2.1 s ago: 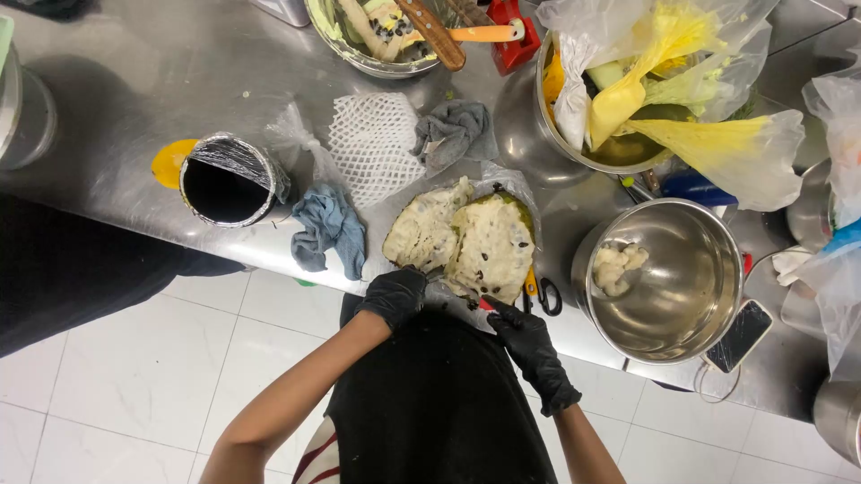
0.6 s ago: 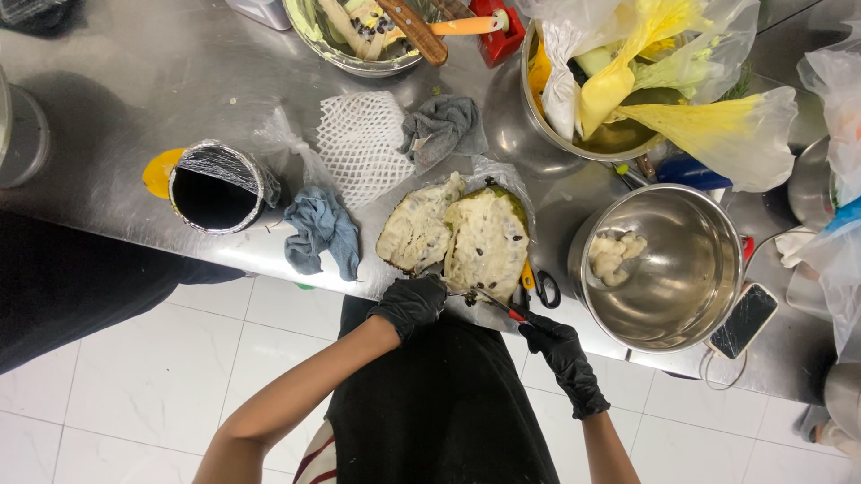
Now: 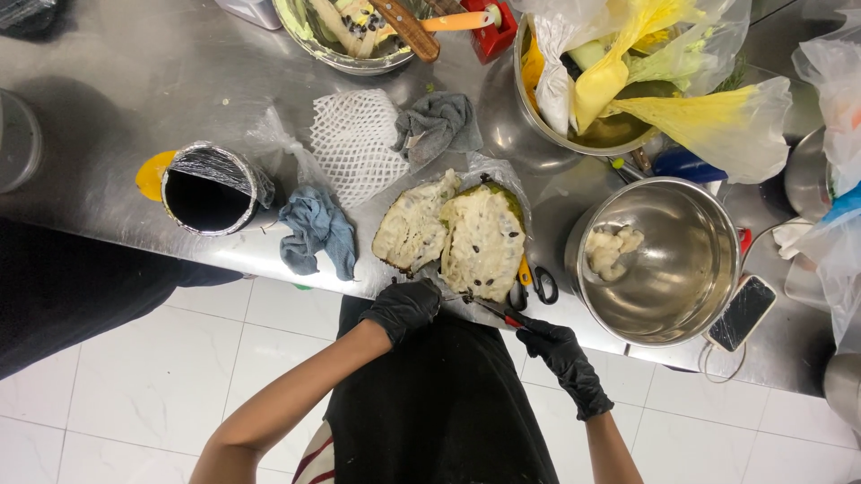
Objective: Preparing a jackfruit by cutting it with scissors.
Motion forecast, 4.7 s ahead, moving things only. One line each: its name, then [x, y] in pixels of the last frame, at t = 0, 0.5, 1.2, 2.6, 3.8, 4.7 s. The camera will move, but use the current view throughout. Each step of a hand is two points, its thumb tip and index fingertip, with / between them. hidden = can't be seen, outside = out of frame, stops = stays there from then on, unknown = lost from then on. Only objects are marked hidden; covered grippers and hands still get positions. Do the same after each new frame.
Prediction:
red-handled knife: [503, 316] [505, 315] [507, 313] [512, 307] [508, 309] [501, 276]
small metal utensil: [448, 297] [444, 297] [444, 294] hidden hidden [453, 269]
left hand: [431, 306]/[428, 303] [428, 303]/[426, 301] [429, 304]/[428, 301] [441, 299]/[440, 296] [433, 275]/[432, 270] [440, 279]/[438, 276]
right hand: [523, 333]/[519, 322] [523, 332]/[521, 320] [523, 330]/[523, 317] [529, 326]/[533, 323] [525, 329]/[524, 319] [522, 303]/[520, 293]

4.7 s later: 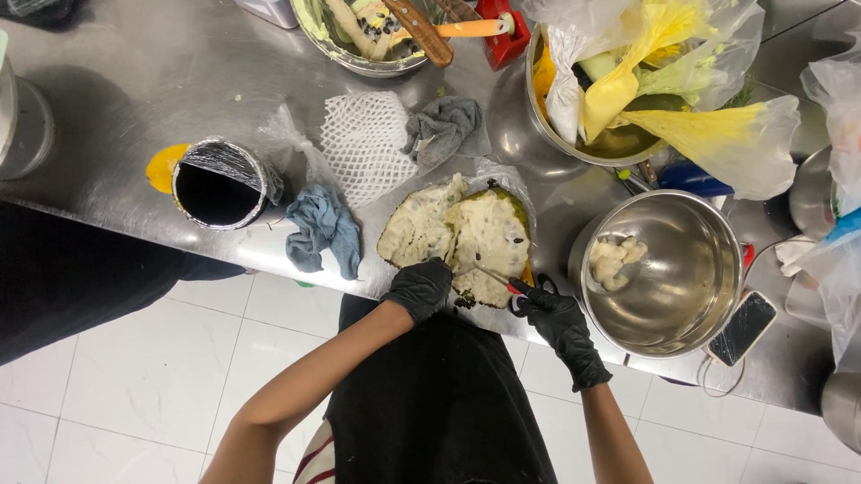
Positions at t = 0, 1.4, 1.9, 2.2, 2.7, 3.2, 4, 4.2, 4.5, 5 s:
red-handled knife: [504, 282] [505, 274] [493, 260] [495, 254] [497, 272] [501, 274] [500, 293] [505, 291] [503, 291] [499, 280]
small metal utensil: [457, 273] [458, 246] hidden hidden hidden hidden hidden hidden hidden hidden
left hand: [443, 282]/[442, 279] [442, 260]/[442, 257] [441, 262]/[441, 258] [440, 263]/[439, 259] [441, 262]/[439, 257] [440, 266]/[440, 261] [437, 280]/[435, 278] stops
right hand: [525, 310]/[522, 300] [520, 297]/[512, 274] [506, 276]/[497, 256] [506, 264]/[505, 255] [509, 278]/[509, 269] [516, 285]/[513, 281] [527, 299]/[519, 301] [535, 296]/[523, 298] [514, 309]/[515, 296] [509, 301]/[508, 286]

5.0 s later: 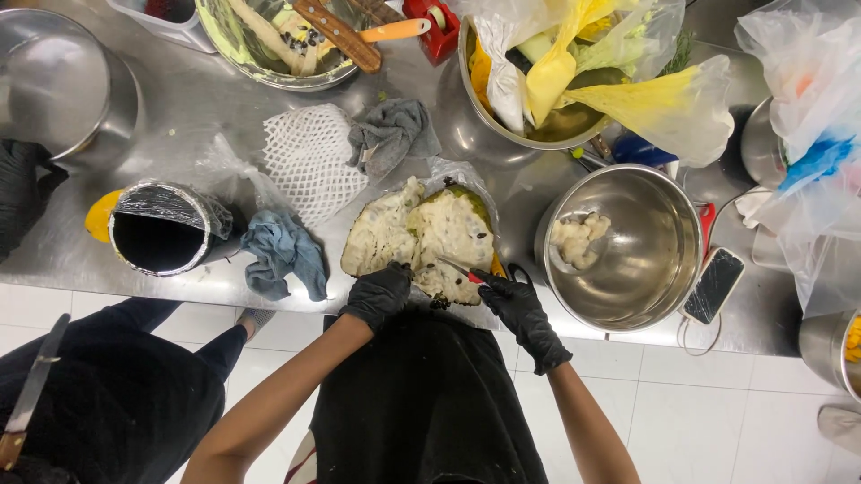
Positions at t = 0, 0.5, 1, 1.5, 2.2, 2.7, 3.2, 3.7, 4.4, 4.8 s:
red-handled knife: [468, 273] [472, 284] [466, 279] [463, 279] [465, 284] [463, 290] [453, 290] [453, 296] [473, 260] [468, 257]
left hand: [404, 281]/[403, 279] [406, 277]/[402, 275] [406, 278]/[405, 275] [407, 280]/[408, 277] [406, 283]/[406, 280] [405, 281]/[405, 278] [395, 288]/[395, 286] [381, 288]/[382, 284] [418, 260]/[416, 255] [412, 260]/[412, 254]
right hand: [481, 292]/[479, 277] [485, 300]/[485, 292] [481, 292]/[483, 299] [477, 292]/[476, 286] [481, 296]/[477, 292] [479, 301]/[474, 294] [470, 306]/[468, 296] [471, 315]/[469, 300] [488, 295]/[477, 258] [489, 291]/[476, 252]

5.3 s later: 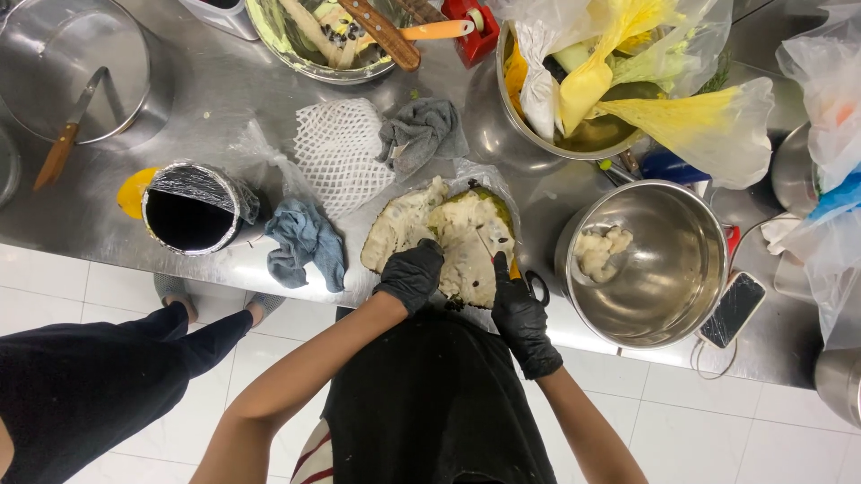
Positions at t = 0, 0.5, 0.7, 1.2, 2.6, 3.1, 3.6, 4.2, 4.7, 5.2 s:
left hand: [431, 261]/[430, 256] [433, 258]/[431, 252] [435, 255]/[434, 251] [432, 257]/[432, 254] [435, 243]/[433, 238] stops

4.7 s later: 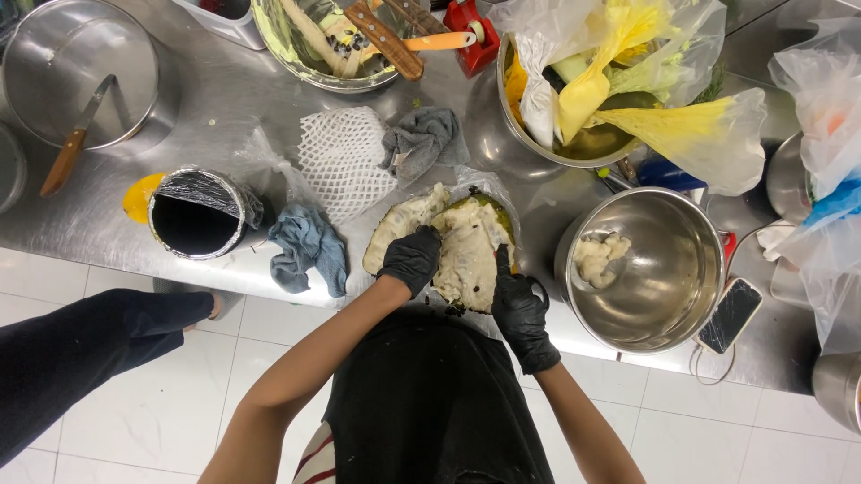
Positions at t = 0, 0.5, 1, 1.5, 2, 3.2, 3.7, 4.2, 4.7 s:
red-handled knife: [495, 247] [493, 248] [492, 248] [491, 247] [481, 260] [469, 264] [453, 287] [494, 270] [479, 267]
small metal utensil: hidden hidden hidden hidden hidden [429, 228] [430, 230] [449, 242] [442, 244]
left hand: [432, 247]/[433, 242] [431, 247]/[431, 244] [431, 245]/[431, 242] [430, 246]/[432, 241] [439, 237]/[437, 235] [415, 231]/[409, 233] [420, 233]/[413, 235] [433, 250]/[431, 250] [425, 247]/[421, 249]
right hand: [504, 293]/[503, 247] [503, 288]/[497, 251] [502, 290]/[497, 253] [503, 280]/[501, 245] [495, 292]/[489, 264] [478, 293]/[478, 265] [472, 315]/[470, 293] [501, 300]/[502, 273] [488, 290]/[482, 265]

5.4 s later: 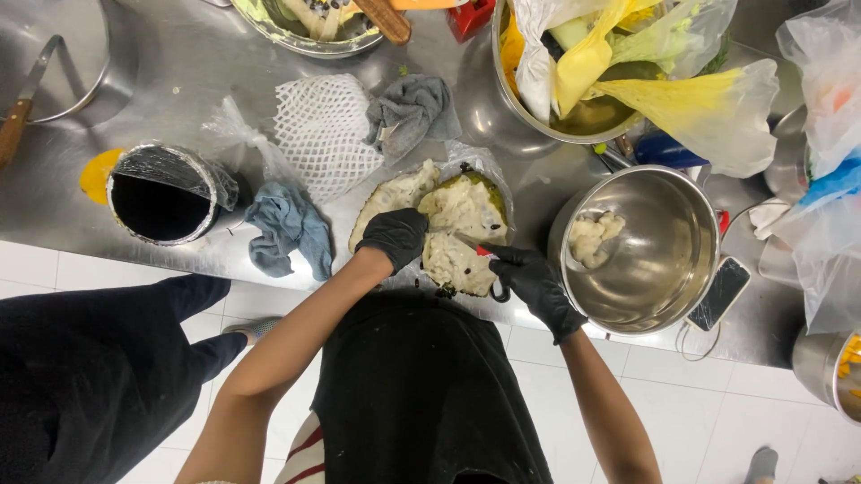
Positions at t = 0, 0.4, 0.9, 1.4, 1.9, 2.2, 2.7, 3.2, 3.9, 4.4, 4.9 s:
red-handled knife: [476, 247] [477, 245] [470, 260] [477, 255] [477, 258] [476, 270] [478, 262] [481, 250] [479, 265] [469, 272] [466, 277]
small metal utensil: [439, 230] [439, 227] [439, 229] [438, 228] [439, 231] [442, 236] [443, 236] [445, 230] [440, 231] [422, 256] [422, 263]
left hand: [420, 230]/[419, 230] [421, 230]/[420, 229] [424, 229]/[420, 230] [421, 229]/[416, 231] [420, 233]/[418, 233] [421, 243]/[422, 240] [422, 242]/[423, 238] [426, 235]/[428, 232] [420, 235]/[420, 233] [403, 262]/[403, 263] [401, 269]/[401, 268]
right hand: [491, 265]/[485, 251] [489, 264]/[483, 246] [486, 283]/[480, 258] [489, 280]/[487, 255] [491, 284]/[481, 257] [495, 289]/[484, 267] [495, 282]/[486, 260] [497, 274]/[493, 251] [494, 289]/[487, 265] [483, 294]/[477, 268] [481, 300]/[475, 277]

